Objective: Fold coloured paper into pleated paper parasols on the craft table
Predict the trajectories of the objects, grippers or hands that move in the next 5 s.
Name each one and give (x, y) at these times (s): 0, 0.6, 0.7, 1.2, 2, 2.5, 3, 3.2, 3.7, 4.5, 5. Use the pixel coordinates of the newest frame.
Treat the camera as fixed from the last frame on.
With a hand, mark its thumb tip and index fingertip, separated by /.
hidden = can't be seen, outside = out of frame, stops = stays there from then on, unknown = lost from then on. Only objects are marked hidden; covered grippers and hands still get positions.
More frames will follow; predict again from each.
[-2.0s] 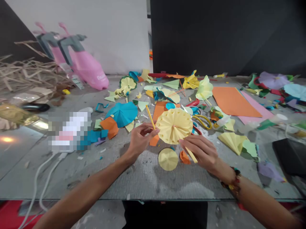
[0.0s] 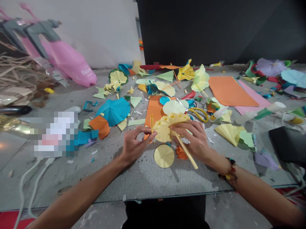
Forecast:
yellow pleated paper parasol: (169, 126) (171, 129) (171, 129) (172, 129) (148, 108) (143, 105) (143, 114) stops
thin yellow rolled paper stick: (152, 125) (152, 131) (151, 132) (150, 132) (125, 106) (119, 105) (125, 105) (140, 126) (166, 132) stops
orange pleated paper canopy: hidden hidden hidden hidden (177, 120) (176, 121) (174, 116) (178, 115) (189, 119) stops
left hand: (155, 132)/(152, 134) (156, 137)/(153, 137) (156, 137)/(153, 138) (155, 137)/(152, 138) (138, 116)/(134, 118) (134, 114)/(130, 116) (137, 116)/(134, 117) (149, 124)/(145, 125) (159, 137)/(160, 136) (159, 138)/(160, 137) (160, 140)/(161, 138)
right hand: (175, 136)/(172, 131) (178, 136)/(175, 137) (179, 136)/(176, 138) (182, 137)/(178, 138) (180, 127)/(179, 119) (179, 124)/(175, 120) (186, 124)/(184, 121) (187, 128)/(185, 125) (194, 134)/(193, 133) (190, 134)/(190, 134) (189, 132)/(187, 134)

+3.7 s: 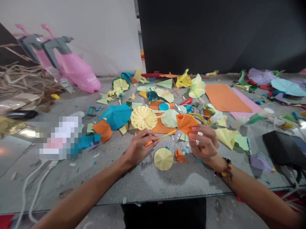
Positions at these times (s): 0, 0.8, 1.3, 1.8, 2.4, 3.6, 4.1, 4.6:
orange pleated paper canopy: (186, 123) (185, 125) (185, 125) (184, 125) (186, 129) (184, 125) (184, 128) (183, 129)
left hand: (158, 141)/(160, 140) (159, 141)/(160, 140) (160, 143)/(160, 141) (159, 142)/(160, 141) (159, 143)/(160, 142) (158, 141)/(159, 140) (155, 140)/(157, 139) (153, 138)/(156, 138)
right hand: (191, 137)/(190, 136) (188, 137)/(187, 136) (187, 135)/(185, 137) (183, 137)/(183, 137) (186, 131)/(194, 122) (182, 131)/(184, 129) (180, 129)/(184, 125) (179, 130)/(182, 128)

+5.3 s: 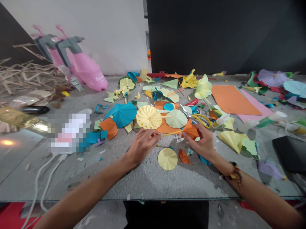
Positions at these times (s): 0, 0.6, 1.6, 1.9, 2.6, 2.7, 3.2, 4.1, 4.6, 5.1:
thin yellow rolled paper stick: (171, 134) (170, 134) (171, 135) (171, 135) (172, 133) (171, 132) (154, 125) (174, 138) stops
orange pleated paper canopy: (190, 130) (190, 130) (191, 128) (191, 128) (190, 128) (190, 128) (190, 129) (178, 128) stops
left hand: (156, 136)/(161, 137) (158, 137)/(160, 138) (160, 139)/(162, 139) (160, 139)/(161, 140) (160, 139)/(162, 138) (162, 138)/(162, 137) (158, 129)/(155, 131) (167, 145)/(168, 142) stops
right hand: (184, 133)/(188, 128) (183, 133)/(188, 127) (184, 133)/(187, 126) (184, 133)/(188, 125) (185, 132)/(188, 125) (185, 132)/(189, 125) (184, 132)/(188, 125) (183, 136)/(179, 130) (183, 137)/(177, 132) (182, 137)/(182, 134)

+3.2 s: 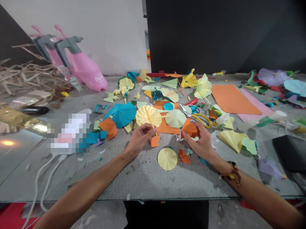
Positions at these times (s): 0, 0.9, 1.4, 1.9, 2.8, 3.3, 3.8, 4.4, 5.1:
thin yellow rolled paper stick: (153, 125) (173, 138) (173, 139) (174, 138) (174, 137) (174, 139) (172, 136) (171, 134) (173, 136)
orange pleated paper canopy: (189, 128) (178, 128) stops
left hand: (157, 129)/(155, 131) (166, 145)/(167, 142) (166, 145)/(168, 142) (166, 145)/(169, 142) (166, 144)/(168, 142) (166, 145)/(169, 142) (161, 140)/(166, 136) (159, 138)/(163, 135) (165, 141)/(165, 139)
right hand: (184, 132)/(188, 125) (183, 135)/(178, 130) (182, 137)/(176, 131) (182, 137)/(182, 134) (181, 137)/(180, 135) (180, 139)/(181, 135) (180, 138)/(181, 138) (177, 136)/(179, 136) (180, 136)/(181, 130)

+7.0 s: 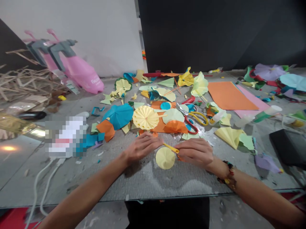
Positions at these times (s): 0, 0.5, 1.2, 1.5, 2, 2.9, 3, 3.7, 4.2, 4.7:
thin yellow rolled paper stick: (171, 148) (176, 143) (176, 137) (175, 139) (172, 149) (158, 130) stops
thin white tape roll: hidden hidden hidden hidden hidden hidden hidden hidden (195, 105) (172, 136)
left hand: (156, 147)/(166, 145) (164, 148)/(167, 146) (165, 144)/(162, 132) (165, 148)/(165, 143) (163, 160)/(167, 158) (158, 142)/(157, 142) (157, 140)/(156, 140) (157, 137)/(156, 138) (159, 138)/(159, 138) (160, 139)/(159, 140)
right hand: (178, 155)/(176, 156) (171, 147)/(167, 143) (170, 141)/(169, 140) (170, 145)/(169, 144) (169, 156)/(167, 153) (198, 118)/(192, 110) (198, 120)/(192, 111) (192, 115)/(192, 110) (202, 113)/(200, 102) (178, 136)/(176, 128)

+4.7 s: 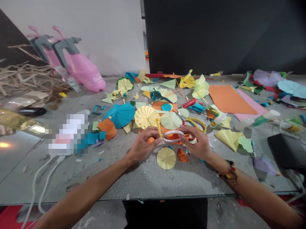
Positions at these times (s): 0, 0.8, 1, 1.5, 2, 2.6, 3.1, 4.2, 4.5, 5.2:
thin yellow rolled paper stick: (159, 128) (177, 151) (177, 151) (176, 149) (174, 145) (171, 138) (171, 140) (166, 140) stops
thin white tape roll: (174, 136) (172, 141) (171, 139) (169, 138) (169, 131) (169, 131) (177, 130) (177, 136) (174, 136) (178, 143)
left hand: (162, 139)/(160, 140) (165, 149)/(169, 146) (163, 147)/(168, 144) (162, 146)/(168, 143) (162, 144)/(166, 141) (162, 141)/(166, 139) (163, 142)/(165, 138) (174, 140)/(173, 134) (170, 138)/(170, 137) (168, 144)/(172, 143)
right hand: (180, 137)/(178, 129) (175, 144)/(178, 142) (174, 144)/(174, 140) (178, 143)/(172, 142) (179, 140)/(178, 141) (183, 135)/(182, 135) (190, 127)/(188, 126) (179, 138)/(175, 134) (178, 141)/(173, 137) (178, 142)/(174, 142)

